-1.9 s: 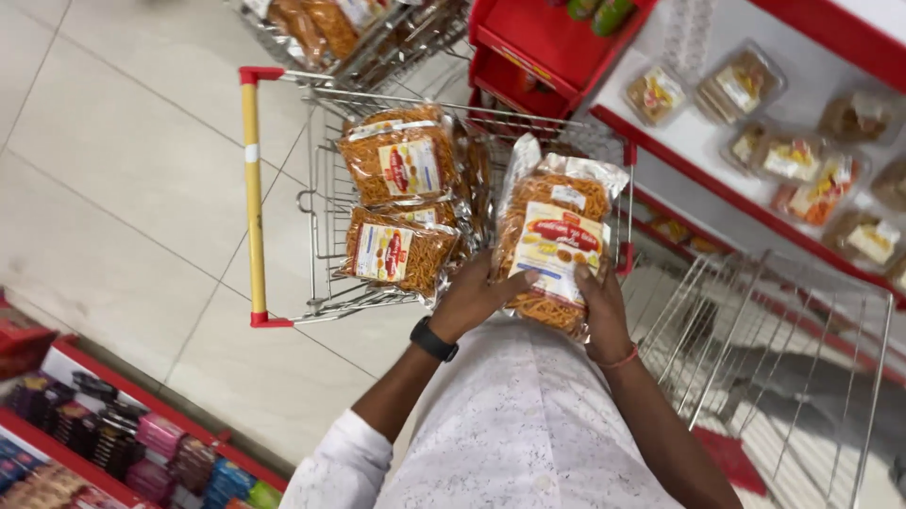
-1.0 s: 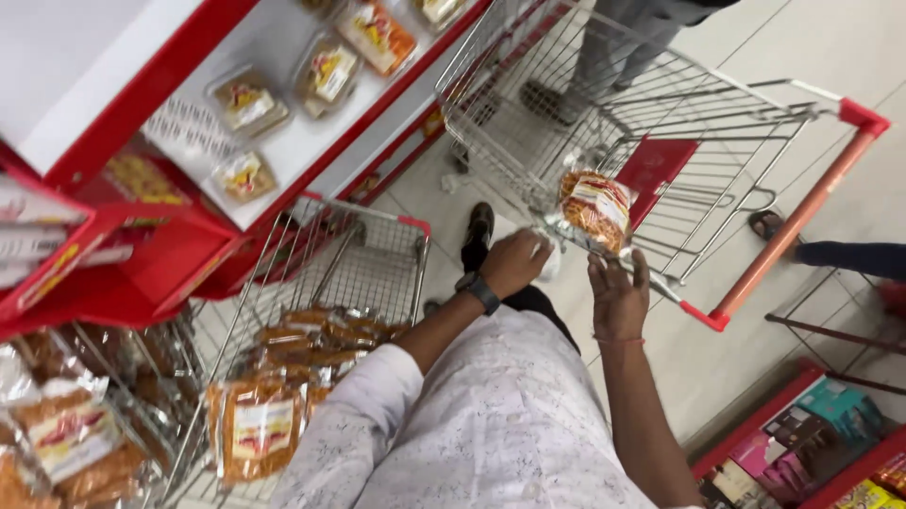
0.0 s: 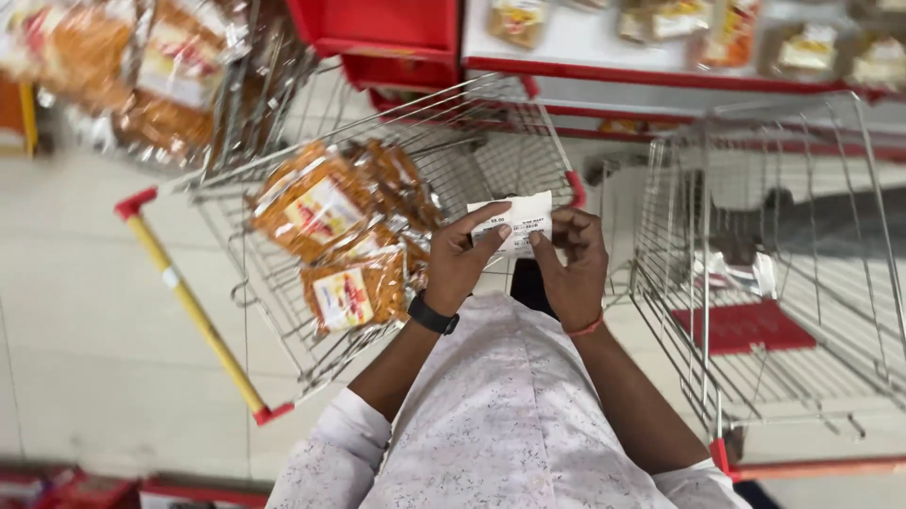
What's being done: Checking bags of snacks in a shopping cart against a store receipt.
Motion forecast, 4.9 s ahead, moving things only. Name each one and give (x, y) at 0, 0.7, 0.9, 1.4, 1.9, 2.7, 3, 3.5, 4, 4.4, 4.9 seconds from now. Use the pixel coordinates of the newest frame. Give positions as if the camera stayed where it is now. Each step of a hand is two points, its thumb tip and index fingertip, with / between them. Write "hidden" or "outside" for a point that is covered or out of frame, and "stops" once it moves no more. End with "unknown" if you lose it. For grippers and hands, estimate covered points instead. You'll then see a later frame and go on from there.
clear bag of orange snacks: (357, 293) (357, 293) (357, 293) (357, 293) (357, 293) (434, 194) (434, 174) (368, 188) (342, 185) (371, 198) (419, 167)
white printed paper strip: (512, 223) (424, 256) (411, 258) (384, 265) (359, 288) (307, 164) hidden hidden hidden hidden hidden
small white price sticker: hidden hidden (357, 217) (361, 175) (346, 189) (301, 230) (160, 135) (311, 162) (304, 171) (348, 179) (402, 127)
left hand: (507, 230)/(507, 204) (410, 251)/(405, 213) (398, 250)/(392, 223) (366, 271)/(352, 237) (340, 296)/(342, 272) (405, 226)/(363, 152) (421, 236)/(411, 194) (376, 225)/(359, 206) (376, 227)/(358, 208) (345, 201)/(361, 217) (384, 172)/(382, 209)
right hand: (534, 234)/(553, 215) (420, 193)/(418, 185) (379, 221)/(363, 206) (366, 189)/(360, 184) (432, 187)/(415, 138) (378, 176)/(303, 199) (283, 139)/(181, 120) (320, 156)/(318, 141) (301, 147)/(297, 64) (337, 142)/(342, 132) (430, 177)/(434, 120)

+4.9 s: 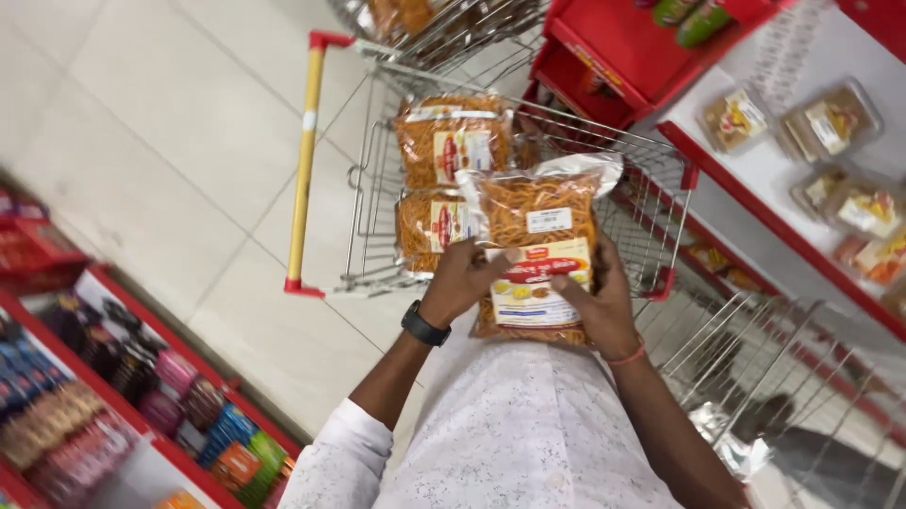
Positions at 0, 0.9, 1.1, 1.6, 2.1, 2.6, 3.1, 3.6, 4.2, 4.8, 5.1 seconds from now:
clear bag of orange snacks: (538, 252) outside outside (746, 496) (746, 496) hidden hidden hidden hidden hidden hidden
clear bag of orange snacks: (453, 148) (453, 148) (453, 148) (453, 148) (453, 148) (453, 148) (453, 148) (453, 148) (523, 113) (537, 178) (582, 165)
white printed paper strip: hidden (702, 468) (708, 496) (718, 460) (746, 374) (588, 257) (522, 252) (516, 235) (488, 239) (489, 239) (484, 208)
small white price sticker: hidden hidden hidden hidden hidden hidden hidden (512, 204) (523, 53) (596, 88) (644, 111)
left hand: (514, 250)/(489, 271) (747, 491)/(728, 461) outside/(735, 487) (718, 463)/(725, 456) (735, 382)/(752, 354) (580, 275)/(584, 246) (515, 261)/(521, 230) (510, 244)/(503, 211) (485, 246)/(481, 215) (482, 243)/(487, 226) (509, 217)/(488, 206)
right hand: (553, 279)/(577, 228) outside outside outside (749, 388)/(763, 394) (599, 280)/(613, 264) (551, 219)/(554, 213) (525, 194)/(520, 188) (522, 135)/(529, 52) (540, 190)/(574, 124) (598, 187)/(645, 119)

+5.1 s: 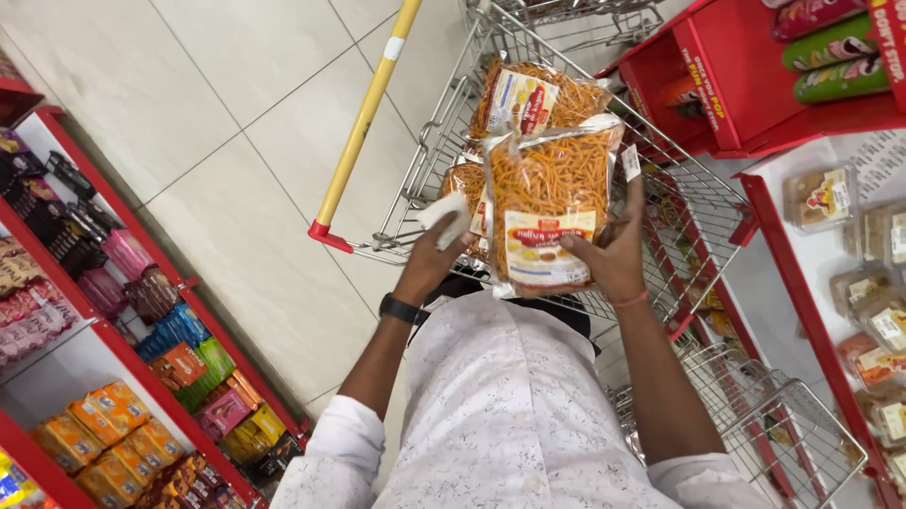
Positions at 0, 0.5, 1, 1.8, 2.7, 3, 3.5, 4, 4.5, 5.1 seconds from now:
clear bag of orange snacks: (549, 209) (532, 220) (522, 217) (536, 242) (614, 397) (624, 445) (726, 366) (726, 366) (726, 366) hidden
white printed paper strip: (446, 216) hidden hidden hidden hidden hidden (659, 351) (506, 232) (474, 224) (457, 231)
shopping cart with yellow handle: (552, 177) (552, 177) (552, 177) (552, 177) (552, 177) (552, 177) (552, 177) (601, 158) (570, 138) (525, 118)
small white price sticker: (630, 163) (608, 249) (570, 246) (561, 252) hidden hidden hidden hidden hidden hidden
left hand: (469, 234)/(452, 212) (541, 263)/(539, 233) (540, 274)/(538, 244) (541, 238)/(522, 251) (681, 458)/(668, 425) (673, 495)/(682, 483) (647, 348)/(655, 347) (495, 219)/(497, 212) (474, 226)/(476, 219) (459, 236)/(459, 222)
right hand: (562, 234)/(631, 168) (590, 268)/(622, 242) (556, 248)/(605, 219) (603, 255)/(611, 236) (709, 494)/(703, 453) outside (692, 397)/(693, 389) (697, 279)/(751, 293) (681, 256)/(740, 263) (663, 210)/(720, 188)

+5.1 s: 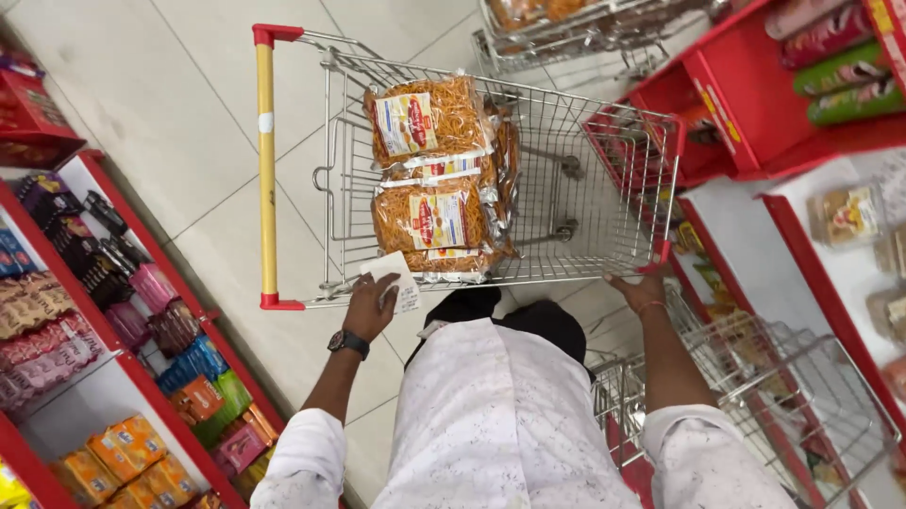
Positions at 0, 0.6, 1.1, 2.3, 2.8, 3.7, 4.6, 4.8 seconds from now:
clear bag of orange snacks: (428, 120) (428, 120) (428, 120) (428, 120) (428, 120) (428, 120) (467, 154) (471, 227)
white printed paper strip: (392, 283) (396, 272) (382, 262) (487, 225) (484, 266) (436, 246) (367, 166) (425, 180)
shopping cart with yellow handle: (481, 177) (477, 172) (460, 178) (446, 182) stops
small white price sticker: hidden hidden hidden (467, 228) (478, 206) hidden (448, 108) (457, 100)
left hand: (394, 288)/(396, 274) (398, 276)/(397, 261) (394, 265)/(393, 255) (478, 239)/(471, 201) (469, 261)/(464, 218) (423, 249)/(428, 217) (416, 214)/(371, 170) (464, 270)/(444, 185)
right hand: (603, 279)/(661, 262) (611, 258)/(677, 233) (584, 275)/(598, 273) (485, 235)/(484, 224) (495, 215)/(497, 209) (479, 134)/(504, 97) (501, 147)/(469, 95) (512, 170)/(488, 108)

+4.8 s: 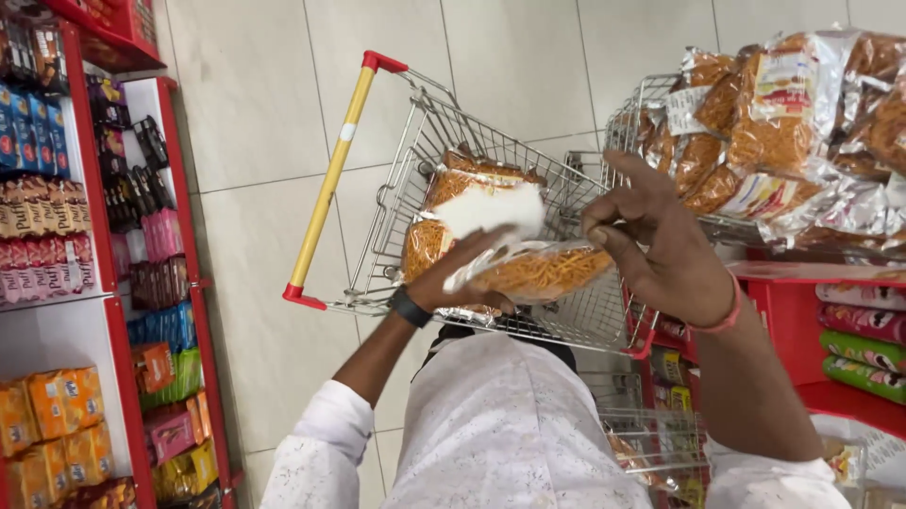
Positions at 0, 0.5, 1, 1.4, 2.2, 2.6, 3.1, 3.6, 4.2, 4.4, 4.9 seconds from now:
clear bag of orange snacks: (535, 271) (523, 270) (496, 259) (503, 268) (506, 253) (552, 284) (691, 427) outside (674, 472) stops
white printed paper strip: (493, 212) hidden hidden hidden hidden hidden hidden outside (664, 497) outside (734, 442)
small white price sticker: (567, 157) (642, 151) (519, 268) (512, 271) (518, 255) (552, 298) (772, 469) outside hidden hidden hidden
left hand: (506, 308)/(509, 222) (496, 287)/(499, 262) (479, 281)/(481, 273) (475, 283)/(480, 270) (434, 247)/(455, 250) (519, 240)/(526, 232) (720, 432)/(685, 410) outside outside/(681, 491) outside/(717, 506) (721, 456)/(738, 437)
right hand: (601, 234)/(612, 177) (579, 203)/(668, 166) (510, 273)/(536, 260) (533, 259)/(549, 232) (579, 281)/(573, 293) (609, 341)/(609, 347) (755, 507)/(761, 473) outside outside outside (741, 468)/(753, 479)

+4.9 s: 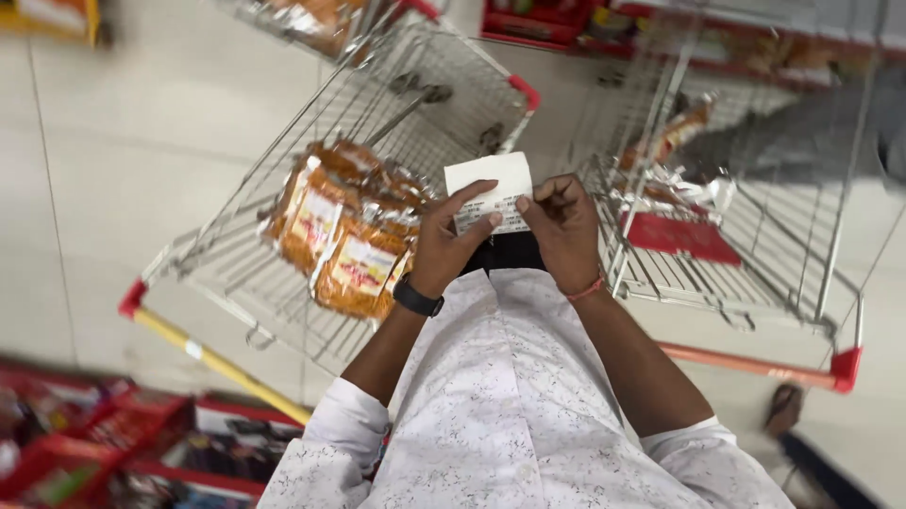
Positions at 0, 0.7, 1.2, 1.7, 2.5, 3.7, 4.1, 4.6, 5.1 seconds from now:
clear bag of orange snacks: (311, 216) (311, 216) (311, 216) (311, 216) (273, 173) (253, 240) (241, 250) (242, 255) (285, 243)
white printed paper strip: (490, 194) (249, 261) (212, 305) (202, 306) (208, 334) hidden hidden hidden hidden
small white price sticker: hidden hidden hidden (171, 293) hidden (97, 209) (105, 287) (118, 281) (183, 256)
left hand: (496, 215)/(493, 185) (281, 276)/(265, 250) (228, 309)/(200, 283) (226, 320)/(209, 297) (212, 339)/(210, 324) (120, 301)/(139, 281) (119, 297)/(135, 280) (115, 299)/(140, 279) (139, 278)/(176, 275)
right hand: (520, 203)/(536, 198) (261, 274)/(244, 261) (206, 288)/(200, 285) (178, 288)/(162, 269) (263, 186)/(234, 159) (134, 246)/(107, 221) (106, 287)/(109, 279) (63, 274)/(73, 225) (207, 247)/(218, 227)

